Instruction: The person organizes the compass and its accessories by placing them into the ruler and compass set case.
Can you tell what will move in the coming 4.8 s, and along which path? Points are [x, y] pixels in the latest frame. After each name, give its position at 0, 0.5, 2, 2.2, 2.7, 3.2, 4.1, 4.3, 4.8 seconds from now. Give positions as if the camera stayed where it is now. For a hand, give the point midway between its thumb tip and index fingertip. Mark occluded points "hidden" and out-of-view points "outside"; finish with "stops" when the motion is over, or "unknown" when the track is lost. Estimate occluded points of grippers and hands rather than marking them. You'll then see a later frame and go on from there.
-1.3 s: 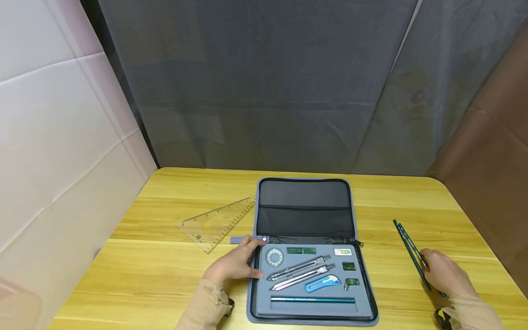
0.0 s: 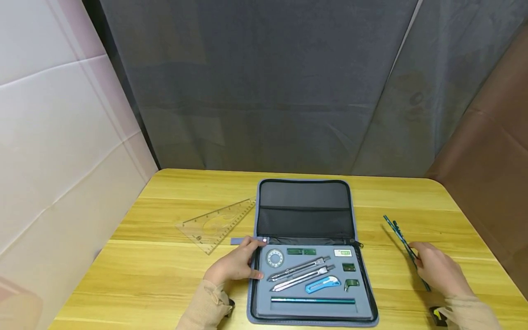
green pencil: [409, 249] [396, 243] [353, 254] [349, 258] [339, 268] [328, 281] [314, 300] stops
right hand: [399, 252] [387, 247] [352, 257] [347, 261] [333, 269] [326, 282] [314, 298] [312, 300] [309, 301]

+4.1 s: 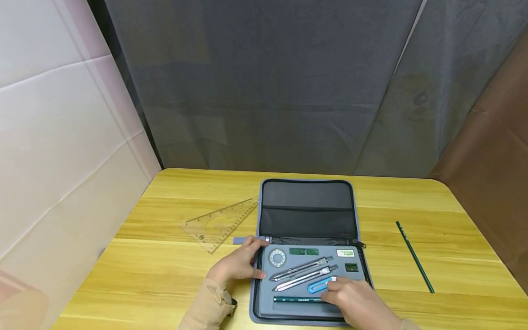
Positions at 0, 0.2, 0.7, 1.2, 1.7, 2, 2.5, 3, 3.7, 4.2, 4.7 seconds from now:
right hand: [316, 297] [314, 299] [312, 301] [312, 304] [315, 305] [315, 305] [316, 304] [317, 307] [324, 292] [343, 274] [357, 262]

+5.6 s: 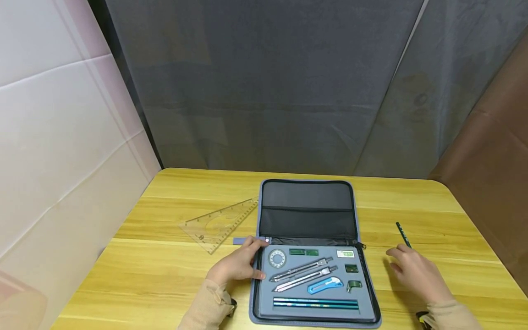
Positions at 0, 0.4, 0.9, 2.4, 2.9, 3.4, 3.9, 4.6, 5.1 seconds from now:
green pencil: [414, 257] [414, 257] [414, 257] [413, 258] [412, 254] [394, 249] [373, 251] [348, 263] [331, 278]
right hand: [375, 258] [383, 258] [392, 257] [401, 258] [402, 257] [386, 253] [367, 255] [344, 266] [328, 278]

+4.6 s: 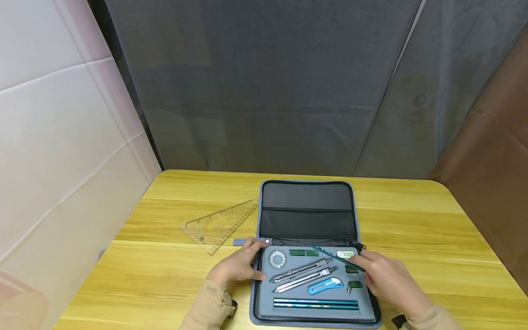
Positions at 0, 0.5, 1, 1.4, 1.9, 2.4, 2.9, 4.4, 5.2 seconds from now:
green pencil: [348, 263] [331, 278] [323, 291] [316, 301] [316, 306] [315, 309] stops
right hand: [344, 267] [328, 279] [319, 290] [314, 300] [310, 307] [309, 311] [308, 312] [307, 322] [313, 318]

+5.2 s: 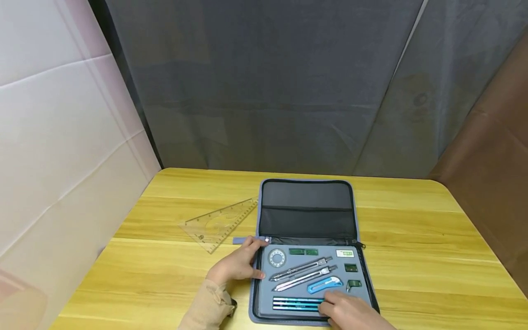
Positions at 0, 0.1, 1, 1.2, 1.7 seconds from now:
right hand: [313, 316] [312, 315] [338, 243] [346, 231] [346, 220]

